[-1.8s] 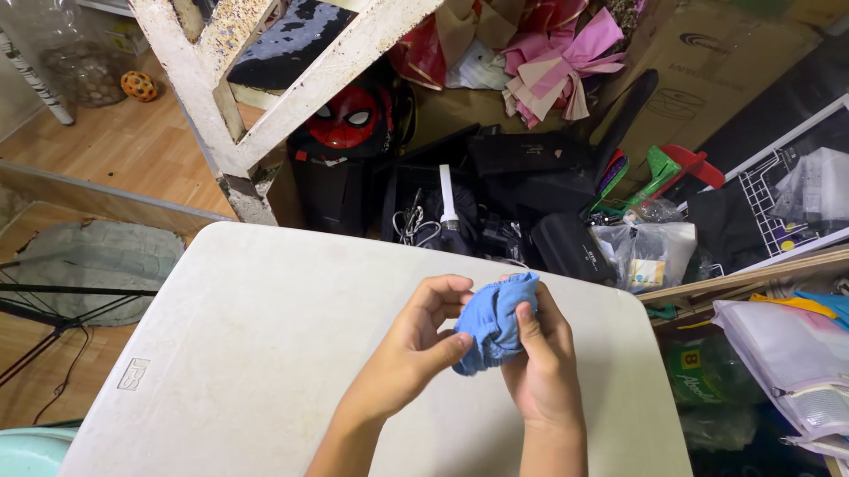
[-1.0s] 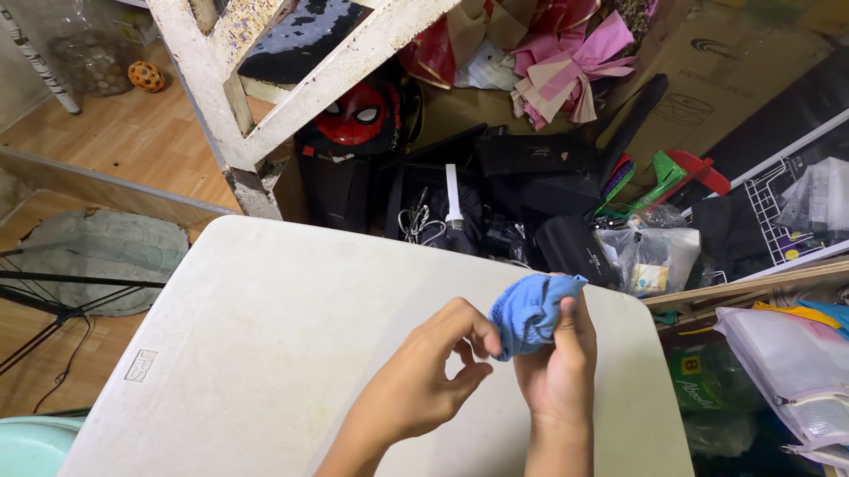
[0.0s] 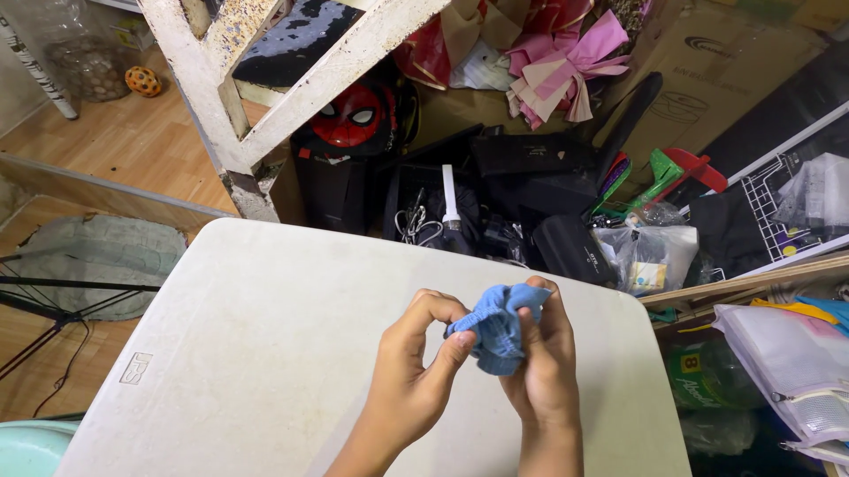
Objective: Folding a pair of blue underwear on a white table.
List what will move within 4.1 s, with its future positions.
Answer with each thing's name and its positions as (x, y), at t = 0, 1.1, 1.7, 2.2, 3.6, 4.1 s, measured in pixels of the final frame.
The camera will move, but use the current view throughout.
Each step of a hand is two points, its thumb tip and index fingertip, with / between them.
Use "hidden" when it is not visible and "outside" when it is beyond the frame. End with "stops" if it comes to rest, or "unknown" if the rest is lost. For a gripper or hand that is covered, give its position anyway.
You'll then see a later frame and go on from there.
blue underwear: (500, 326) (474, 320) (474, 316) (447, 292) (440, 326) (446, 342)
left hand: (471, 334)/(471, 334) (438, 333)/(450, 309) (437, 311)/(431, 308) (437, 320)/(429, 301) (432, 317)/(434, 320) (441, 323)/(421, 347)
right hand: (523, 311)/(524, 289) (467, 346)/(475, 299) (478, 336)/(488, 289) (471, 331)/(487, 284) (465, 334)/(460, 313) (463, 338)/(462, 312)

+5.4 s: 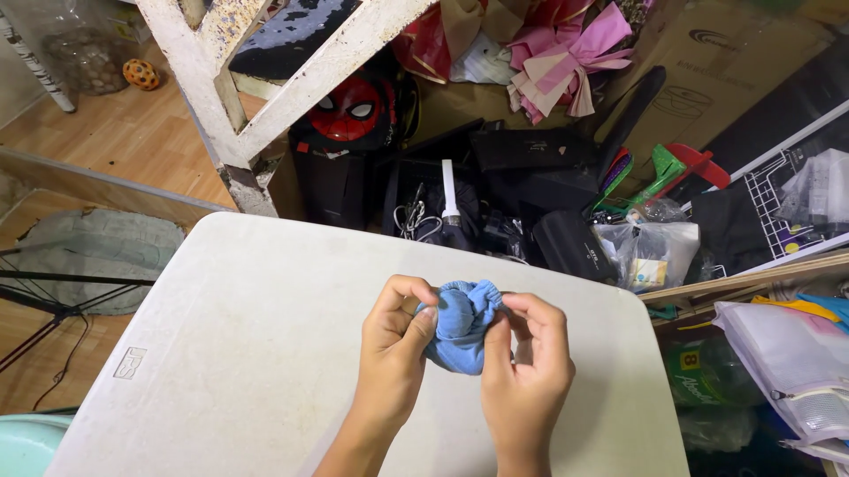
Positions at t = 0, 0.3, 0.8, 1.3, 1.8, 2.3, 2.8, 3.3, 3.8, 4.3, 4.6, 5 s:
blue underwear: (460, 326) (450, 317) (460, 317) (462, 301) (470, 317) (489, 313) (500, 303) (490, 304) (504, 312) (489, 320) (448, 317) (490, 332)
left hand: (437, 313)/(435, 302) (428, 316)/(408, 304) (440, 310)/(464, 273) (429, 305)/(441, 304) (453, 325)/(443, 312) (453, 321)/(464, 273) (473, 333)/(460, 300) (455, 311)/(449, 309) (480, 339)/(467, 309) (460, 330)/(446, 304) (428, 307)/(426, 290) (467, 326)/(462, 326)
right hand: (496, 326)/(507, 300) (423, 356)/(465, 290) (441, 343)/(473, 330) (479, 330)/(483, 314) (506, 319)/(486, 272) (491, 334)/(521, 302) (494, 316)/(518, 276) (473, 334)/(508, 287) (495, 346)/(509, 288) (483, 349)/(505, 312) (448, 384)/(459, 347) (463, 370)/(504, 284)

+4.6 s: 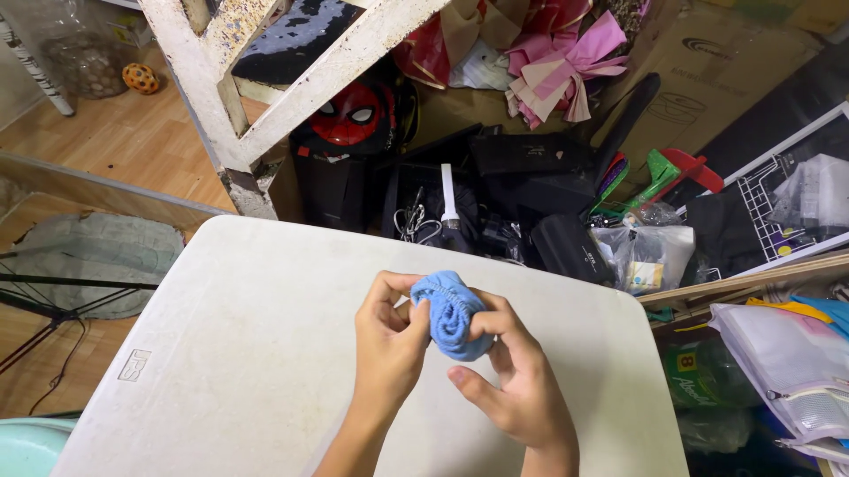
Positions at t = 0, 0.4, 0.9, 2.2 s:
blue underwear: (451, 315) (492, 329) (592, 354) outside
left hand: (431, 305)/(430, 288) (470, 322)/(465, 323) (516, 343)/(537, 337) (497, 412)/(509, 405)
right hand: (451, 379)/(462, 344) (466, 365)/(506, 282) (567, 361)/(608, 316) outside

